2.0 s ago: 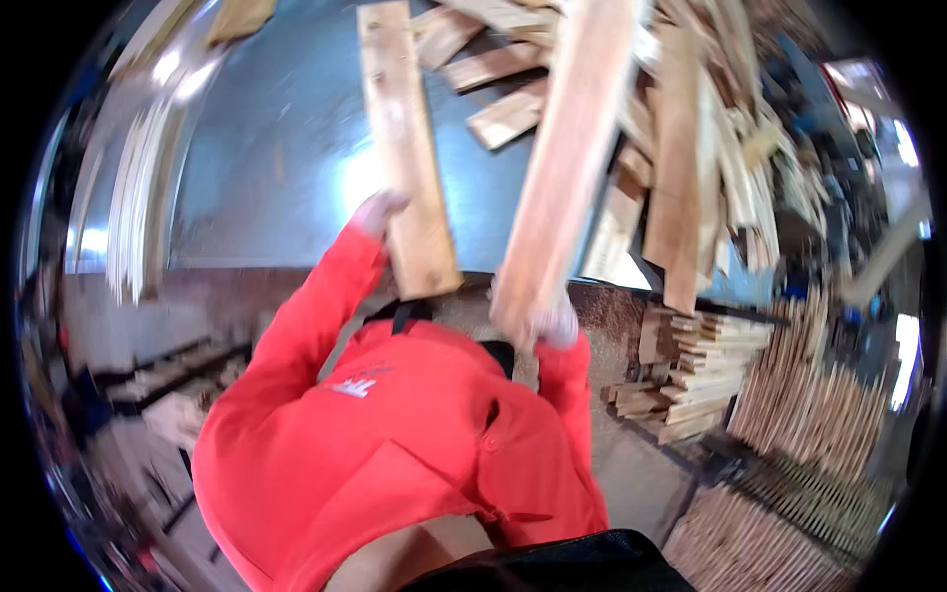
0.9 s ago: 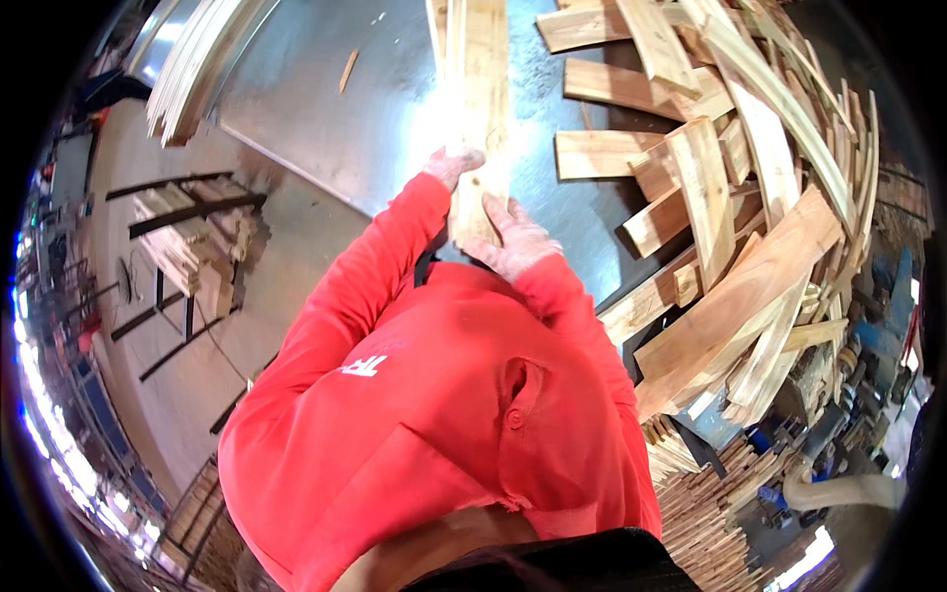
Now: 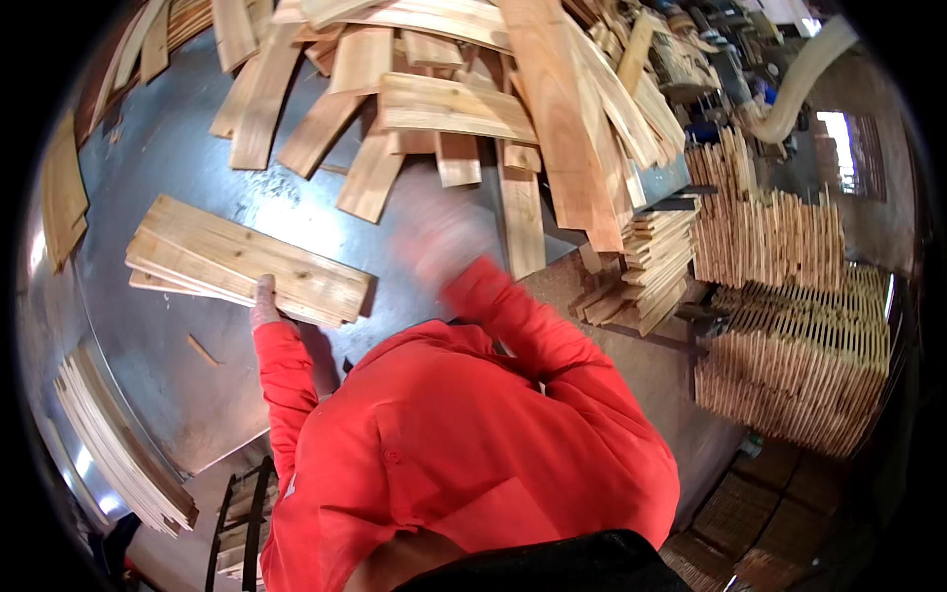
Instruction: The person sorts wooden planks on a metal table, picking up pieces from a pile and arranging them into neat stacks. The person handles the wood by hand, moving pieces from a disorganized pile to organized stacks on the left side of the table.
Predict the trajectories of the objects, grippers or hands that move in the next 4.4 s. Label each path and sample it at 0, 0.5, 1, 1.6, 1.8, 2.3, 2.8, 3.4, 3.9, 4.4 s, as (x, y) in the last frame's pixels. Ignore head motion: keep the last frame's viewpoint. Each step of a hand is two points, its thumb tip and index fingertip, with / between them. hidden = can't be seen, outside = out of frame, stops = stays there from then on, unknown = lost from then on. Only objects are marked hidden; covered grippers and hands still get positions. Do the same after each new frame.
bundle of wooden planks: (244, 263) (210, 352) (262, 358) (262, 358) (262, 358) (208, 350) (214, 416) stops
wide orange-brown plank: (552, 104) (482, 101) (395, 168) (432, 126) (373, 122) (216, 319) (221, 311) hidden hidden hidden
wide tan plank: (596, 185) (596, 185) (585, 159) (491, 182) (422, 170) (227, 320) (226, 332) (226, 332) (226, 332) hidden
broad pale plank: hidden (590, 136) (590, 136) (590, 136) (571, 104) (428, 125) (156, 50) hidden hidden hidden
pale plank with small knots: (456, 107) (456, 107) (456, 107) (456, 107) (456, 107) (456, 107) (456, 107) (453, 114) (324, 217) (241, 369)
cream and pink plank: hidden hidden hidden hidden hidden hidden hidden (485, 27) (452, 18) (390, 134)
left hand: (263, 276)/(269, 276) (253, 401)/(213, 411) (448, 249)/(429, 234) (474, 233)/(447, 210) (435, 260)/(394, 235) (294, 396)/(257, 400) (290, 386)/(232, 393) (271, 412)/(214, 413) (376, 269)/(368, 270) (322, 304)/(288, 299)
right hand: (395, 233)/(402, 192) (540, 185)/(558, 147) (544, 196)/(585, 160) (495, 185)/(515, 142) (585, 164)/(621, 134) (459, 213)/(404, 207) (182, 46)/(188, 57) (516, 159)/(523, 92) (495, 49)/(499, 15) (473, 225)/(447, 235)

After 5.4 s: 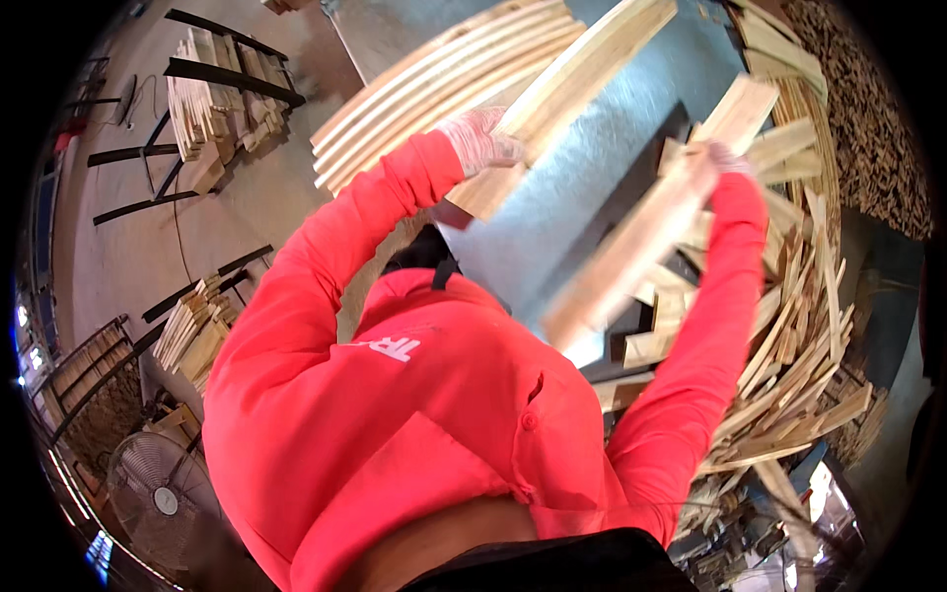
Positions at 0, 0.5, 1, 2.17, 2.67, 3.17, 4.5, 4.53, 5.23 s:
bundle of wooden planks: (436, 84) (436, 84) (436, 84) (461, 107) (477, 120) (734, 19) (568, 103) (566, 106) (519, 88)
cream and pink plank: (562, 96) (416, 76) (521, 110) outside (392, 1) stops
light wooden plank: (658, 215) (490, 137) (597, 186) (500, 130) (511, 136) hidden hidden hidden hidden
tan plank with dark knots: hidden hidden hidden (423, 68) (456, 96) hidden (496, 115) (497, 114) (475, 73)
left hand: (519, 148)/(521, 120) (410, 100)/(422, 61) (502, 133)/(511, 84) (408, 40)/(407, 14) (516, 76)/(509, 46) outside (533, 97)/(516, 65) (530, 98)/(510, 64) (492, 67)/(464, 48)
right hand: (704, 135)/(719, 156) (564, 92)/(544, 100) (600, 176)/(578, 164) (478, 147)/(518, 157) (546, 91)/(581, 96) (773, 25)/(769, 21) (565, 133)/(603, 132) (562, 132)/(598, 130) (477, 138)/(539, 121)

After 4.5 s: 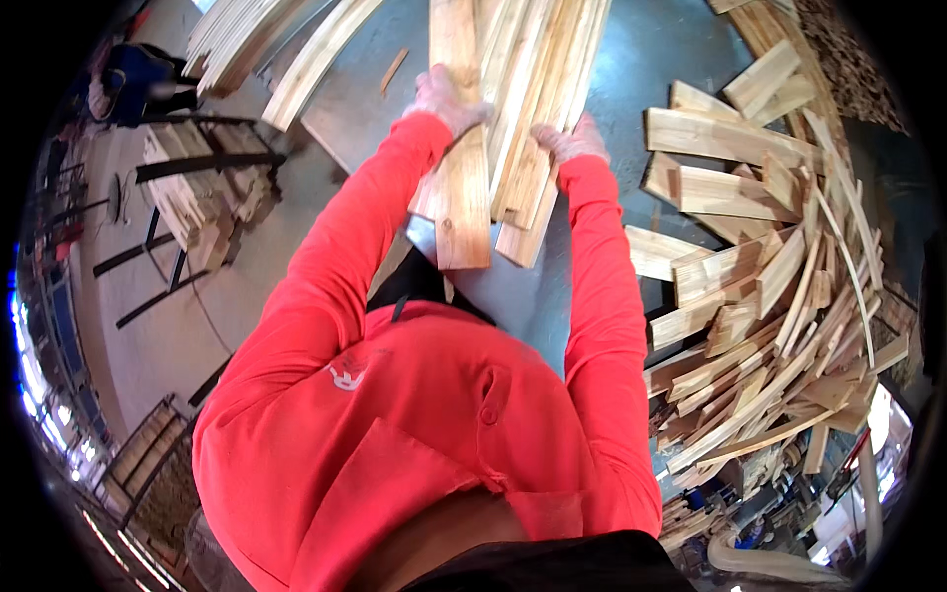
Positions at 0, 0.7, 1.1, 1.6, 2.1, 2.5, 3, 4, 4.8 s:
bundle of wooden planks: (530, 101) (474, 99) (477, 104) (452, 131) (452, 131) (452, 131) (464, 98) (293, 18) outside
cream and pink plank: (315, 56) (315, 56) (315, 56) (347, 12) (366, 19) (365, 15) (321, 11) outside outside
tan plank with dark knots: (460, 133) (423, 97) (402, 115) (358, 31) outside (344, 31) (282, 20) outside outside
left hand: (488, 106)/(457, 76) (436, 90)/(404, 75) (413, 103)/(413, 100) (294, 55)/(284, 47) (279, 114)/(274, 102) (271, 106)/(269, 88) (254, 110)/(254, 100) (202, 52)/(202, 55) (194, 13)/(176, 3)
right hand: (533, 130)/(572, 113) (447, 166)/(505, 126) (459, 157)/(511, 127) (339, 129)/(411, 32) outside outside (508, 120)/(551, 105) (268, 58)/(332, 27) (359, 75)/(394, 59)

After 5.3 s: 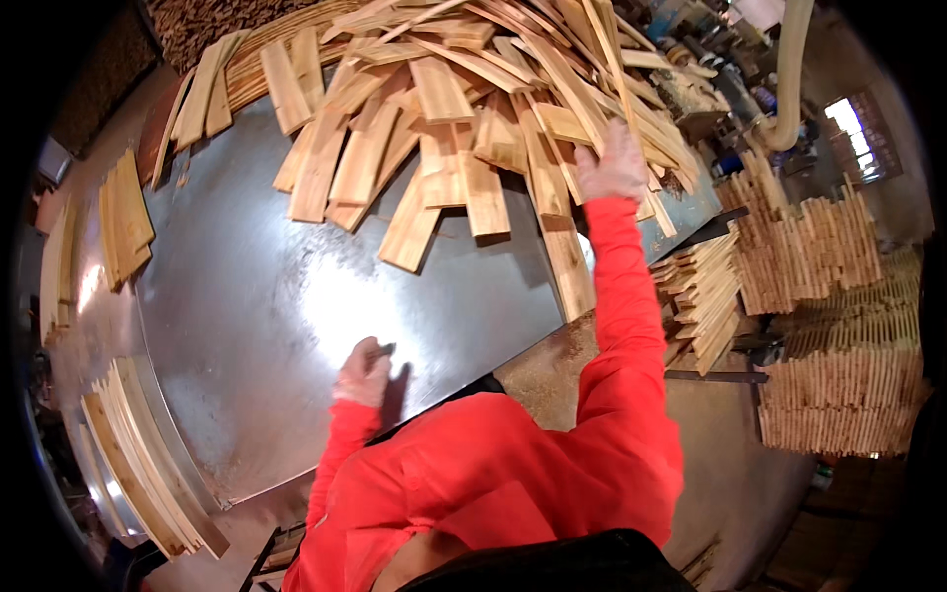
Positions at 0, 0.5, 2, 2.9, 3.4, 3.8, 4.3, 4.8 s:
golden wooden plank: (570, 92) (518, 195) (433, 291) (253, 387) stops
reddish tan plank: hidden (561, 133) (540, 120) (246, 362) (246, 362) (246, 362) (246, 362) (255, 374)
yellowish knotted plank: hidden hidden hidden (406, 195) (275, 290) (136, 438) (125, 455) (147, 473)
left hand: (381, 359)/(373, 342) (527, 239)/(527, 230) (421, 299)/(413, 300) (304, 347)/(277, 340) (308, 359)/(293, 338) (195, 489)/(183, 489) (162, 496)/(154, 497) (309, 389)/(271, 388)
right hand: (575, 160)/(605, 130) (587, 230)/(598, 197) (568, 158)/(552, 125) (415, 238)/(414, 240) (434, 78)/(453, 57) (450, 85)/(460, 73) (485, 143)/(489, 117) (484, 246)/(485, 203)

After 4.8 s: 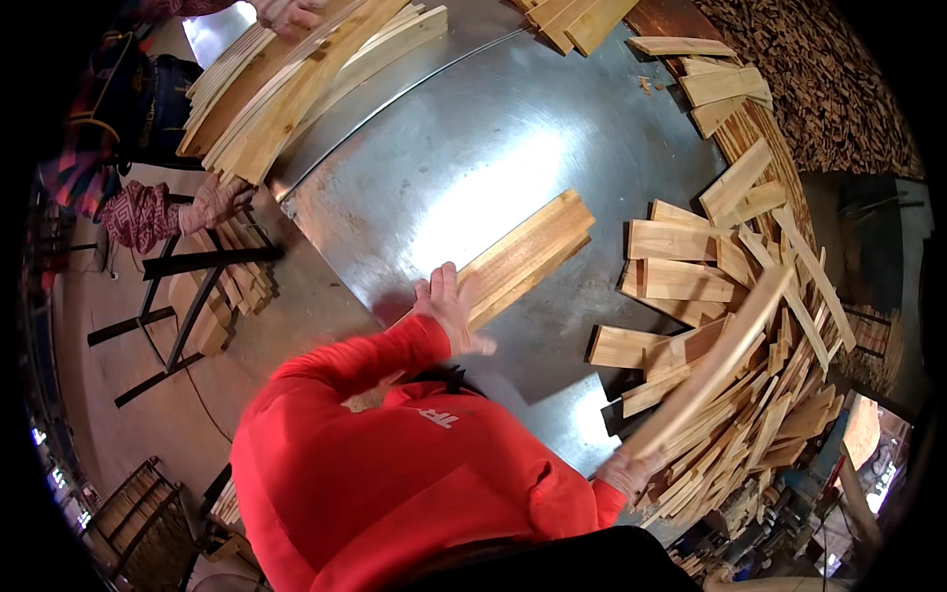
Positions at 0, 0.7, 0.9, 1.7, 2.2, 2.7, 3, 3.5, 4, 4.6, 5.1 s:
golden wooden plank: (503, 289) (455, 280) (484, 285) (568, 307) (435, 161) (410, 157) (391, 181) hidden hidden hidden hidden
reddish tan plank: (496, 271) (458, 278) (485, 281) (463, 267) (473, 257) (473, 257) (473, 257) (511, 292) (544, 299) (607, 355) (598, 346)
orange-toned plank: (710, 366) (647, 428) (647, 428) (647, 428) (647, 428) (650, 402) (658, 398) (611, 378) (537, 307) (618, 377) (609, 367)
light knotted plank: hidden (537, 281) (543, 286) (581, 296) (446, 166) (420, 165) (402, 197) (402, 197) hidden hidden hidden
pale streaked plank: hidden hidden hidden hidden hidden hidden hidden hidden hidden (710, 424) (663, 469)
left hand: (486, 327)/(467, 264) (450, 282)/(442, 265) (484, 289)/(468, 261) (485, 281)/(510, 219) (377, 224)/(355, 198) (361, 216)/(341, 194) (462, 293)/(455, 233) (476, 292)/(486, 274) (512, 317)/(507, 296) (588, 365)/(586, 343) (585, 360)/(581, 344)
right hand: (630, 448)/(661, 441) (492, 349)/(504, 332) (489, 347)/(501, 336) (556, 378)/(580, 349) (653, 393)/(685, 380) (638, 371)/(659, 379) (630, 371)/(658, 398) (560, 365)/(580, 358) (663, 423)/(684, 450) (670, 431)/(682, 438) (587, 528)/(615, 514)

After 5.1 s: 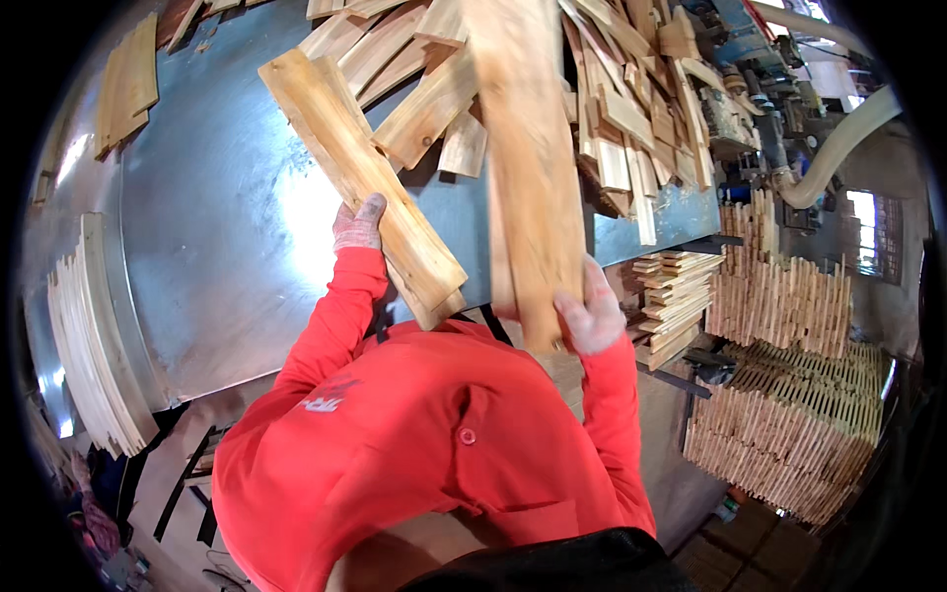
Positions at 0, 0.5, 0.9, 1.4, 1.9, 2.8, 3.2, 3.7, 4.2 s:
reddish tan plank: (370, 178) (294, 208) (300, 226) (269, 251) (281, 243) (277, 235) (276, 254) (206, 268) (133, 373)
orange-toned plank: (360, 181) (276, 214) (280, 240) (242, 261) (250, 257) (268, 240) (269, 258) (189, 276) (127, 351)
pale streaked plank: (530, 163) (399, 141) (355, 112) (276, 257) (280, 244) (279, 220) (280, 230) (208, 243) (135, 312)
brown plank with end knot: (503, 222) (352, 180) (352, 180) (292, 191) (262, 152) (267, 249) (272, 260) (208, 270) (132, 378)
left hand: (374, 197)/(366, 193) (327, 228)/(325, 225) (322, 238)/(317, 233) (276, 249)/(272, 246) (265, 249)/(266, 247) (254, 250)/(270, 257) (300, 258)/(305, 249) (229, 297)/(242, 280) (161, 421)/(159, 413)
right hand: (558, 293)/(571, 249) (359, 284)/(353, 247) (439, 168)/(443, 106) (321, 236)/(353, 193) (322, 196)/(337, 172) (310, 284)/(304, 257) (331, 302)/(319, 238) (261, 329)/(258, 272) (166, 378)/(175, 332)

